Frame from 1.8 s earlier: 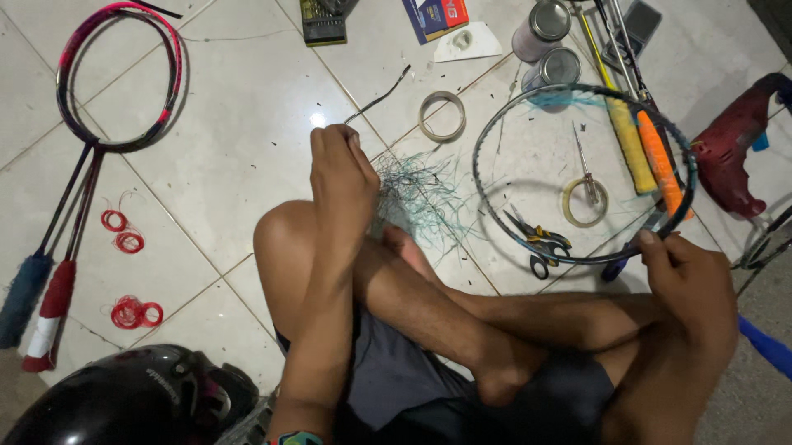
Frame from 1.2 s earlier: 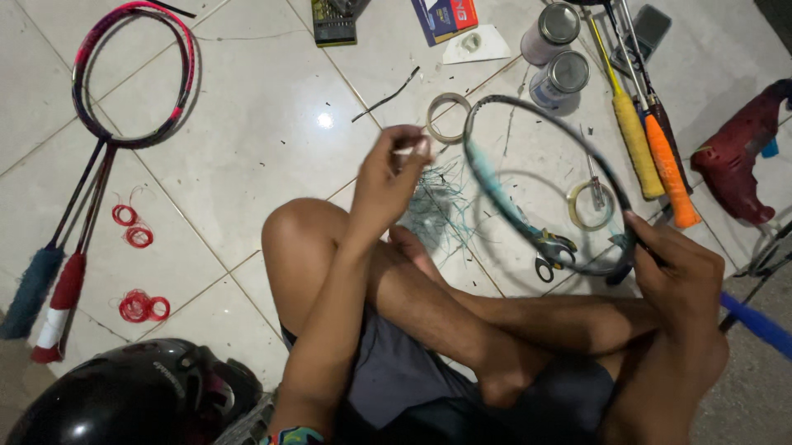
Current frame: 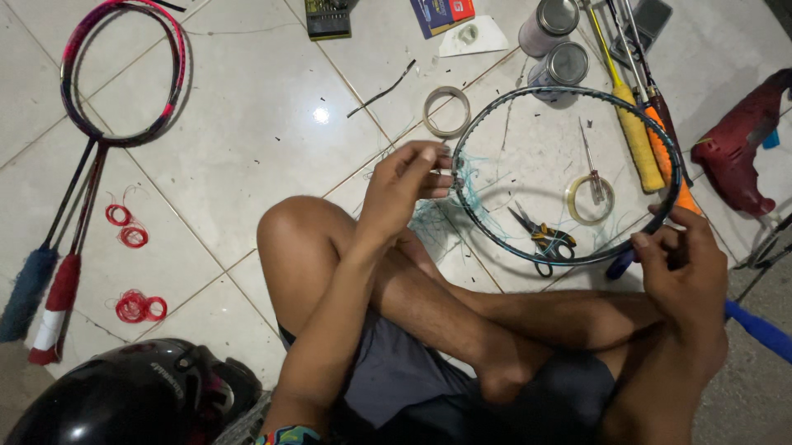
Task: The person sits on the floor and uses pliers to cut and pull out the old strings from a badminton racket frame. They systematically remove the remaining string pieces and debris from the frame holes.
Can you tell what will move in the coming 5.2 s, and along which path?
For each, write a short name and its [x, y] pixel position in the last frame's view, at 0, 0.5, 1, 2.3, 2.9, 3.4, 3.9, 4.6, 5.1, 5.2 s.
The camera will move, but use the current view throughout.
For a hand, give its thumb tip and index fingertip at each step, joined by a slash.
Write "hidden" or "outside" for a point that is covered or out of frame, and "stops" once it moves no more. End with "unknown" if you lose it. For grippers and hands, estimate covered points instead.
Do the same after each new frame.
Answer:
dark badminton racket with blue grip: [568, 176] [571, 169] [579, 164] [608, 153] [571, 152] [582, 144] [588, 145] [576, 144] [571, 142] [589, 137]
left hand: [430, 151]/[447, 152] [443, 157]/[450, 160] [430, 150]/[436, 154] [414, 179]/[415, 152] [459, 166]/[458, 169] [470, 170]/[471, 171] [460, 170]/[462, 179] [467, 172]/[468, 178] [456, 158]/[453, 159] [437, 148]/[440, 148]
right hand: [640, 236]/[664, 212] [645, 231]/[659, 206] [650, 231]/[666, 207] [671, 234]/[692, 215] [637, 228]/[655, 201] [647, 226]/[666, 196] [653, 227]/[667, 197] [641, 227]/[658, 199] [635, 229]/[650, 202] [652, 229]/[670, 200]

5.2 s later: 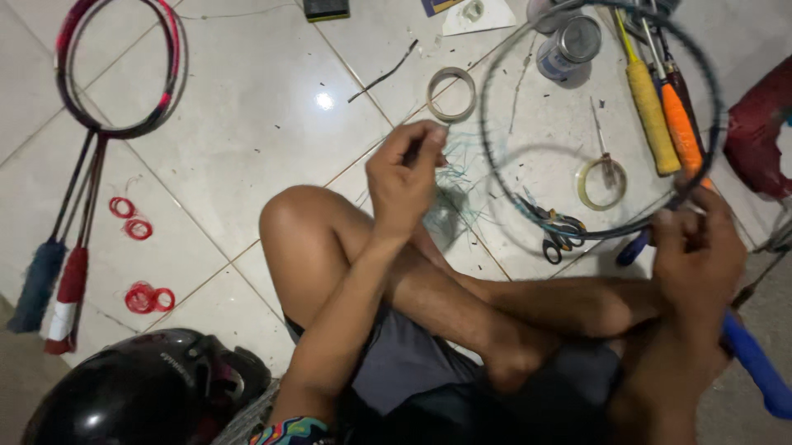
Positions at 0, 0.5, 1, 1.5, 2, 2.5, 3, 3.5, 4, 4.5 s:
dark badminton racket with blue grip: [600, 117] [635, 108] [601, 112] [632, 108] [611, 108] [615, 109] [579, 92] [569, 83] [497, 60] [480, 58]
left hand: [439, 133]/[441, 133] [399, 194]/[401, 136] [488, 149]/[490, 151] [417, 165]/[413, 171] [510, 179]/[506, 178] [469, 185]/[465, 189] [520, 195]/[510, 209] [482, 199]/[475, 198] [438, 196]/[435, 193] [507, 162]/[515, 155]
right hand: [666, 214]/[686, 184] [691, 208]/[715, 185] [657, 209]/[688, 180] [687, 211]/[709, 185] [658, 209]/[691, 176] [667, 207]/[695, 179] [628, 210]/[662, 167] [629, 217]/[643, 178] [579, 200]/[578, 178] [565, 197]/[562, 177]

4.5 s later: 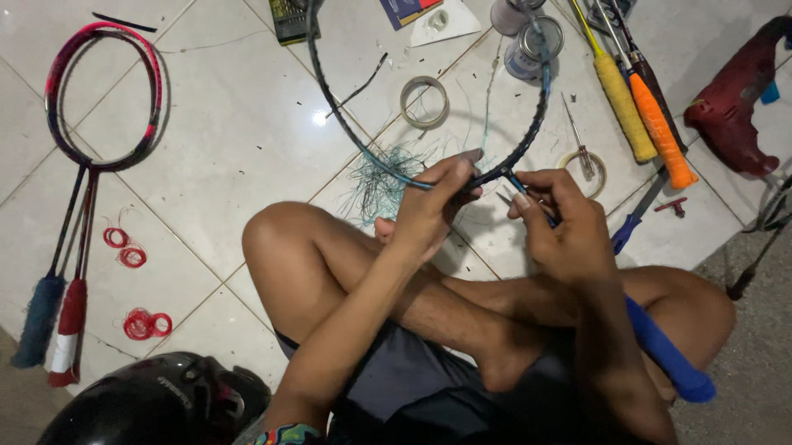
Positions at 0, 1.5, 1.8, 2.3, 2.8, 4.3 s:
dark badminton racket with blue grip: [428, 68] [432, 67] [486, 45] [476, 111] [491, 121] [485, 113]
left hand: [466, 164]/[476, 156] [495, 187]/[498, 196] [443, 207]/[439, 210] [357, 149]/[357, 126] [385, 148]/[375, 113] [462, 225]/[462, 170]
right hand: [523, 194]/[518, 174] [522, 198]/[519, 180] [562, 180]/[561, 162] [585, 197]/[590, 183] [597, 192]/[596, 187] [535, 221]/[543, 204]

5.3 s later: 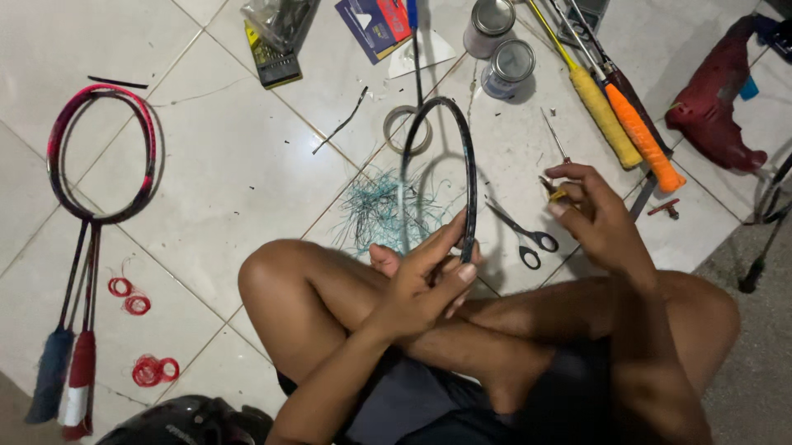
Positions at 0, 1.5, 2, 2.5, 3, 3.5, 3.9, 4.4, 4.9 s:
dark badminton racket with blue grip: [438, 179] [405, 173] [403, 177] [401, 182] [403, 180] [398, 180] [397, 180] [389, 168] [396, 173]
yellow and black cutting pliers: [557, 195] [488, 195] [484, 201] [482, 212] [487, 215] [471, 210] [476, 210] [497, 187] [470, 210]
left hand: [471, 270]/[465, 209] [437, 257]/[439, 199] [437, 258]/[442, 200] [440, 262]/[446, 205] [439, 261]/[443, 202] [434, 260]/[439, 198] [431, 260]/[436, 197] [415, 251]/[421, 195] [430, 251]/[441, 199]
right hand: [551, 207]/[547, 175] [516, 213]/[472, 180] [508, 224]/[463, 184] [497, 226]/[465, 195] [504, 231]/[458, 209] [494, 223]/[455, 190] [488, 240]/[450, 214] [511, 207]/[478, 165] [485, 235]/[448, 186]

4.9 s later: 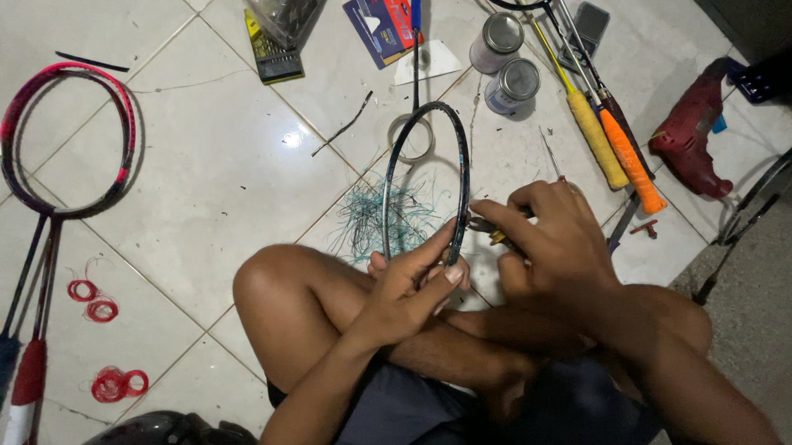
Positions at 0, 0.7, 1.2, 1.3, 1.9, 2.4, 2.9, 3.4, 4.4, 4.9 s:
dark badminton racket with blue grip: [426, 188] [424, 188] [436, 193] [439, 195] [447, 197] stops
yellow and black cutting pliers: [499, 230] [499, 230] [499, 242] [502, 243] [518, 251] [516, 250] [507, 254] [515, 248] [523, 256] [521, 256]
left hand: [461, 270]/[467, 216] [459, 271]/[465, 214] [472, 272]/[478, 222] [476, 274]/[483, 224] [484, 275]/[488, 222] [486, 282]/[490, 226] [487, 281]/[490, 225] [485, 285]/[490, 230] stops
right hand: [513, 255]/[478, 204] [518, 262]/[480, 205] [508, 267]/[487, 213] [516, 267]/[491, 217] [526, 260]/[489, 232] [517, 265]/[503, 219] [516, 272]/[496, 229] [530, 278]/[501, 264] [527, 280]/[527, 234] [511, 269]/[533, 246]

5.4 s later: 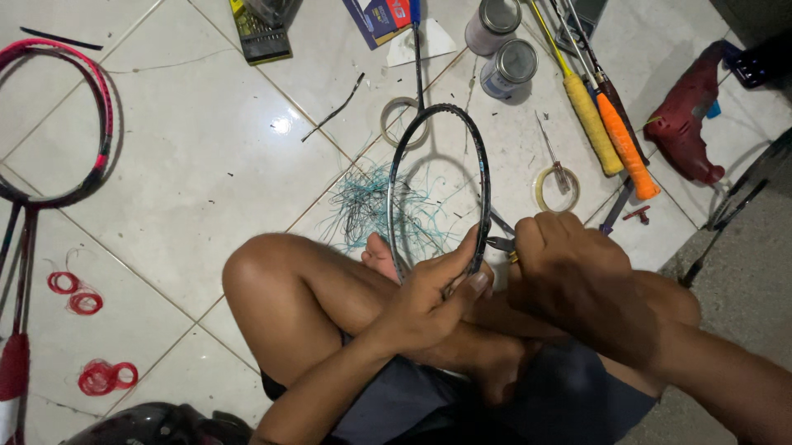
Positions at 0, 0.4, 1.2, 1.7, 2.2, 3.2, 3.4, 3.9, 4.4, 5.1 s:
yellow and black cutting pliers: [511, 250] [517, 247] [510, 245] [513, 241] [523, 234] [525, 246] [525, 246] [515, 251] stops
left hand: [479, 277]/[482, 218] [480, 276]/[486, 220] [480, 276]/[486, 219] [473, 279]/[480, 219] [477, 282]/[483, 218] [486, 282]/[492, 228] [486, 284]/[493, 231] [481, 283]/[488, 231] [483, 277]/[493, 223] [481, 279]/[488, 223]
right hand: [505, 257]/[540, 253] [517, 266]/[525, 272] [509, 257]/[525, 245] [515, 243]/[514, 246] [524, 261]/[510, 266] [545, 263]/[557, 247] [533, 265]/[550, 235] [526, 259]/[542, 264] [508, 261]/[526, 259] [530, 264]/[511, 219]

